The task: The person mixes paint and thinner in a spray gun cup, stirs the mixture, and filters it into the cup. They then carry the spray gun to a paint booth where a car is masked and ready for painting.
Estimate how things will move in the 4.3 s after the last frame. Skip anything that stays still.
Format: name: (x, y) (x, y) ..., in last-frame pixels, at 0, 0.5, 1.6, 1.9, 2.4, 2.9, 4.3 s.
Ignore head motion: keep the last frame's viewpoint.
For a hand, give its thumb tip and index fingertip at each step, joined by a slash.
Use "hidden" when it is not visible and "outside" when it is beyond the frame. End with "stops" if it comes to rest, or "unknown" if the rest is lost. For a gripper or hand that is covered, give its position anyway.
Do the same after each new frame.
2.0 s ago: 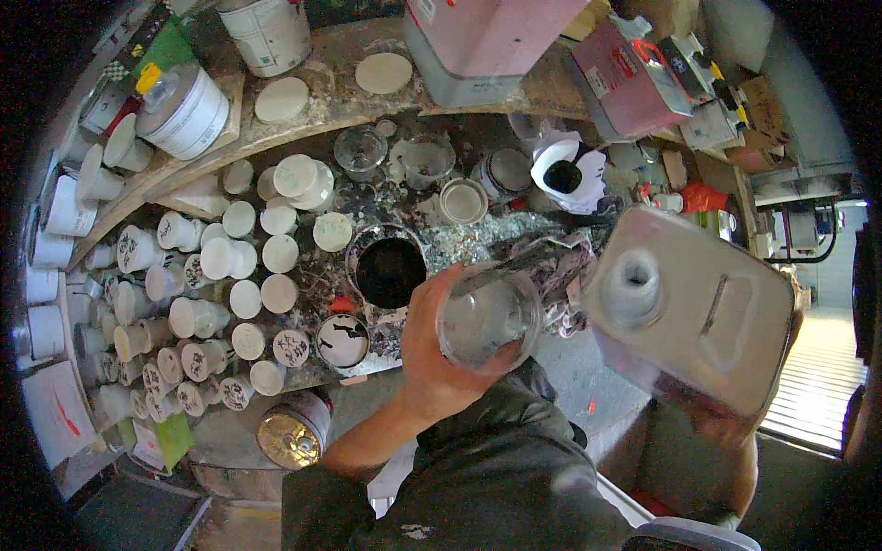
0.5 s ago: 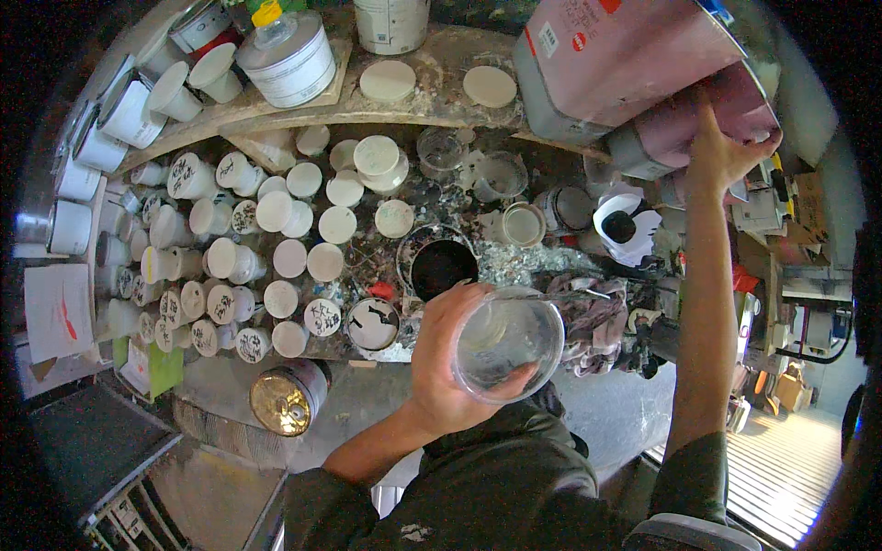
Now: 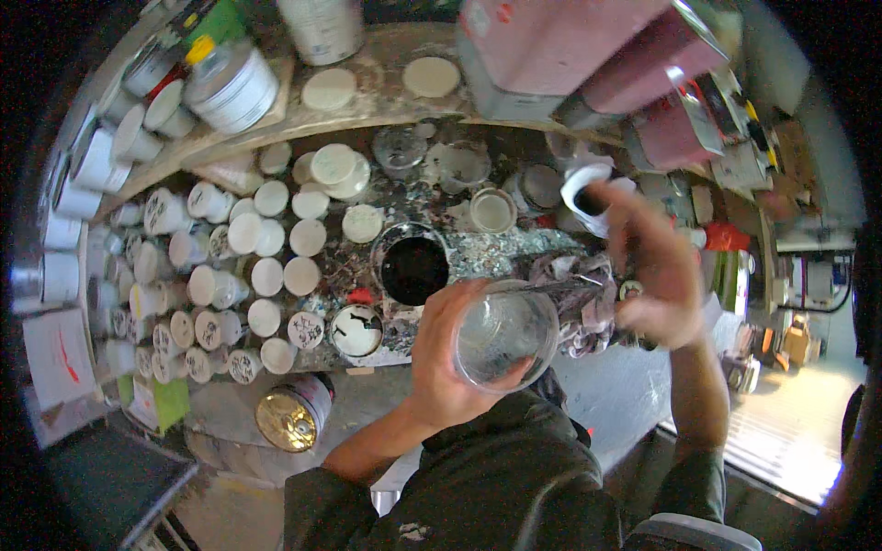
clear plastic mixing cup: (504, 335) (531, 346) (538, 356) (545, 358) (556, 366) (581, 377) (693, 308)
flat metal stirring stick: (568, 285) (576, 375) (576, 390) (585, 388) (601, 403) (622, 415) (737, 341)
left hand: (524, 357)/(479, 287) (541, 373)/(519, 300) (545, 378)/(526, 310) (550, 379)/(535, 312) (559, 382)/(556, 316) (581, 391)/(590, 329) (675, 322)/(714, 282)
right hand: (602, 280)/(612, 182) (567, 372)/(560, 350) (575, 398)/(571, 362) (582, 396)/(581, 365) (603, 414)/(602, 378) (623, 435)/(626, 389) (746, 345)/(742, 337)

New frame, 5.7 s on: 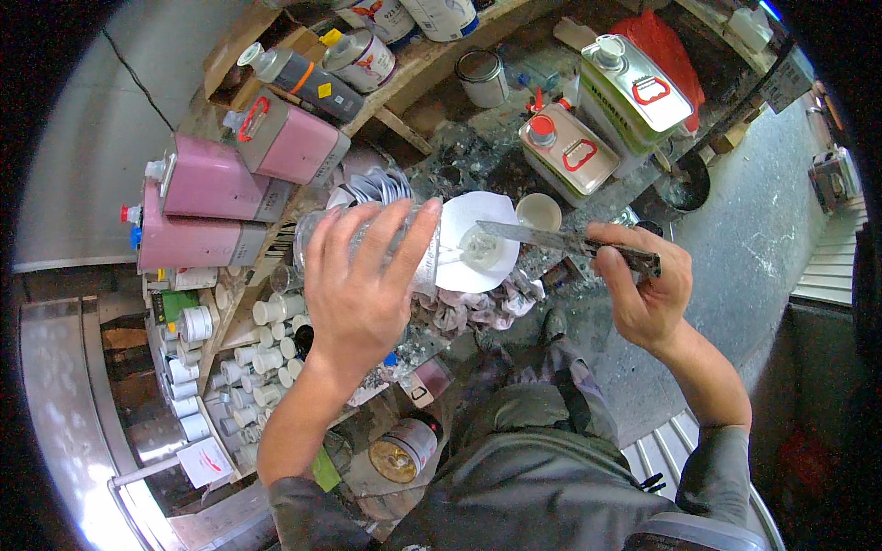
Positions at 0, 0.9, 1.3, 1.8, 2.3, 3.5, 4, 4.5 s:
clear plastic mixing cup: (365, 248) (384, 227) (390, 227) (393, 225) (402, 227) (416, 234) (415, 237) (387, 220)
flat metal stirring stick: (565, 244) (570, 254) (568, 259) (563, 265) (555, 275) (540, 294) (541, 295) (566, 265)
left hand: (398, 265)/(432, 207) (440, 253)/(476, 216) (450, 256)/(483, 220) (453, 259)/(487, 222) (459, 259)/(490, 221) (460, 268)/(492, 227) (459, 270)/(495, 228) (408, 260)/(373, 178)
right hand: (596, 251)/(593, 231) (588, 266)/(585, 243) (583, 273)/(580, 251) (576, 280)/(573, 258) (574, 291)/(566, 271) (549, 315)/(549, 295) (553, 311)/(550, 293) (601, 269)/(598, 253)

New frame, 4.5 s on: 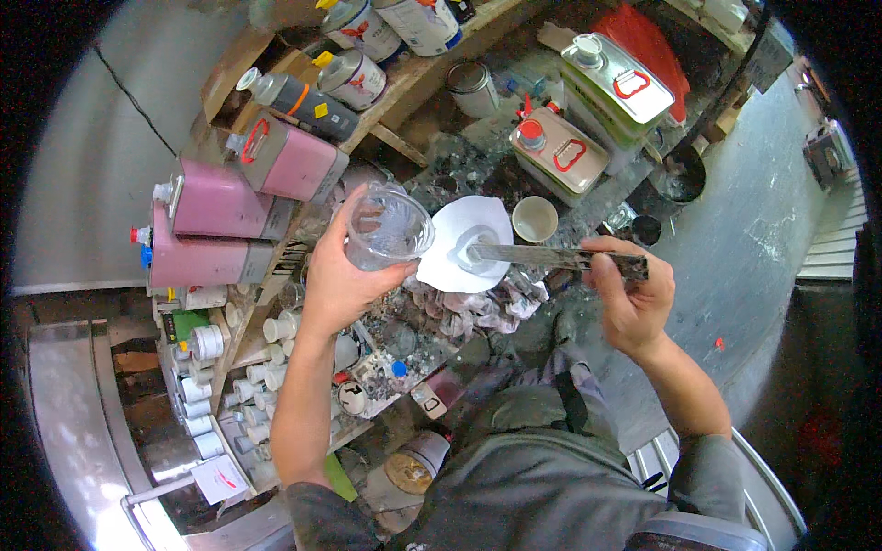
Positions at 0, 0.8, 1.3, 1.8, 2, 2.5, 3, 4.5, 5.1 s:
tall pink metal can with white spout: (227, 202) (227, 202) (227, 202) (227, 202) (227, 202) (227, 202) (215, 189) (573, 349) (583, 339)
clear plastic mixing cup: (386, 229) (358, 309) (373, 309) (380, 303) (388, 302) (391, 298) (392, 296) (383, 301) (382, 304)
flat metal stirring stick: (558, 258) (413, 308) (393, 303) (412, 284) (413, 282) (376, 283) (376, 283) hidden hidden
left hand: (408, 266)/(371, 191) (406, 308)/(364, 292) (416, 306)/(385, 293) (388, 296)/(392, 283) (421, 302)/(389, 286) (425, 296)/(397, 285) (427, 296)/(395, 285) (413, 308)/(378, 294) (413, 313)/(375, 298)
right hand: (592, 258)/(588, 244) (466, 315)/(463, 300) (407, 298)/(411, 290) (403, 294)/(417, 268) (405, 294)/(420, 265) (359, 269)/(361, 235) (226, 217)/(222, 142) (580, 474)/(600, 382) (597, 450)/(618, 334)

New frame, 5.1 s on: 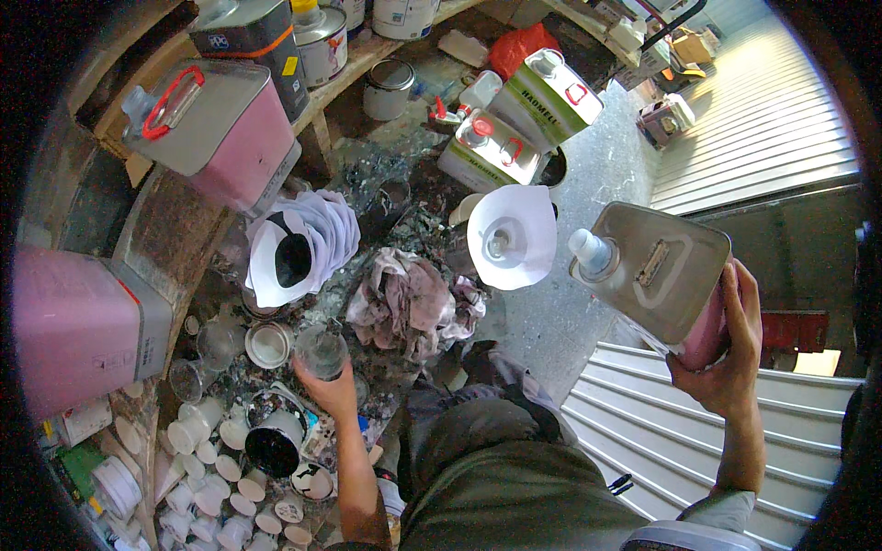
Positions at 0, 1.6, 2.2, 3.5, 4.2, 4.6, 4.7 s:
tall pink metal can with white spout: (659, 282) (664, 278) (233, 202) (112, 230) stops
white paper cone filter: (511, 237) (511, 237) hidden (488, 226) (456, 255) (450, 266) (448, 269)
spray gun with metal cup: (462, 251) (462, 251) (462, 251) (462, 251) (462, 251) (460, 270) (457, 272)
left hand: (344, 355)/(293, 351) (343, 363)/(292, 357) (363, 368)/(306, 367) (468, 298)/(471, 286) (460, 327)/(458, 316) (470, 333)/(459, 323) (473, 336)/(460, 329)
right hand: (687, 351)/(721, 257) (693, 345)/(737, 241) (366, 349)/outside (581, 306)/(579, 281) (505, 299)/(495, 272) (469, 298)/(460, 269) (468, 303)/(454, 270)

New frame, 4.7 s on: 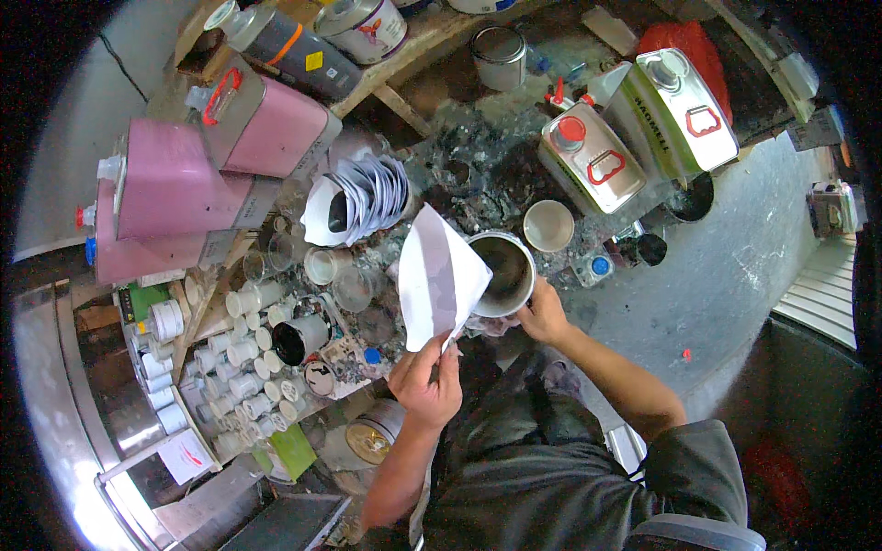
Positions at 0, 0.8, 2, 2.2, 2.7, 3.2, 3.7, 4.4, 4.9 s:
white paper cone filter: (440, 278) (313, 319) (342, 294) (342, 294) (342, 294) hidden hidden hidden hidden
spray gun with metal cup: (500, 274) (524, 323) (527, 467) (597, 470) (717, 450) (830, 348) hidden hidden hidden
round gray spray cup lid: hidden hidden (393, 354) (473, 419) (737, 404) (852, 334) hidden hidden hidden
left hand: (447, 346)/(440, 334) (342, 382)/(336, 369) (410, 365)/(373, 336) (470, 437)/(464, 380) (752, 417)/(746, 353) unknown
right hand: (513, 305)/(515, 268) (547, 349)/(546, 335) (547, 463)/(552, 436) (593, 471)/(605, 446) (683, 463)/(702, 448) (796, 375)/(811, 364) (851, 285)/(858, 276) unknown

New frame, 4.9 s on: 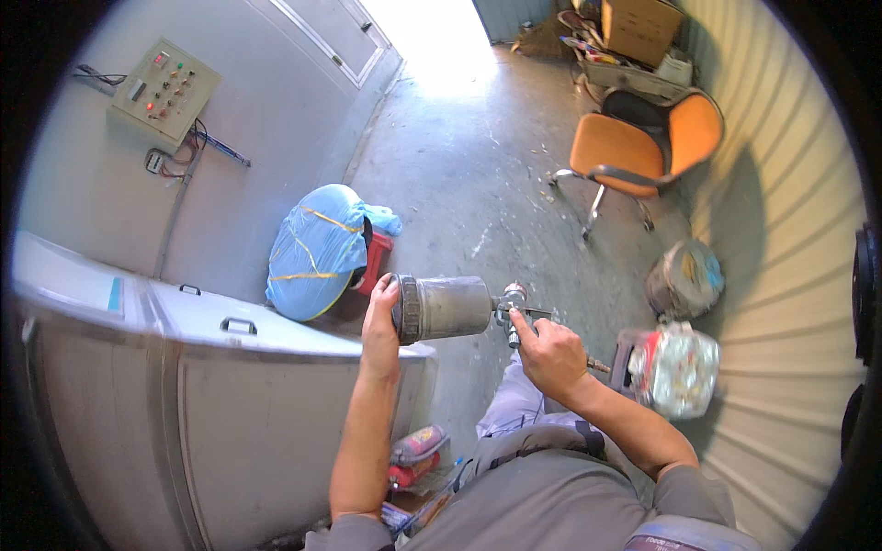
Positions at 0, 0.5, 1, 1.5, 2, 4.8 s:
spray gun with metal cup: (455, 307) (425, 100) (419, 34) (428, 12) outside hidden
round gray spray cup lid: (405, 309) (394, 86) (397, 8) outside outside hidden
left hand: (396, 286)/(396, 269) (401, 74)/(399, 81) (407, 11)/(395, 3) outside (414, 53)/(415, 57) unknown
right hand: (525, 342)/(513, 313) (463, 118)/(460, 103) (436, 33)/(431, 30) (436, 11)/(435, 14) outside outside

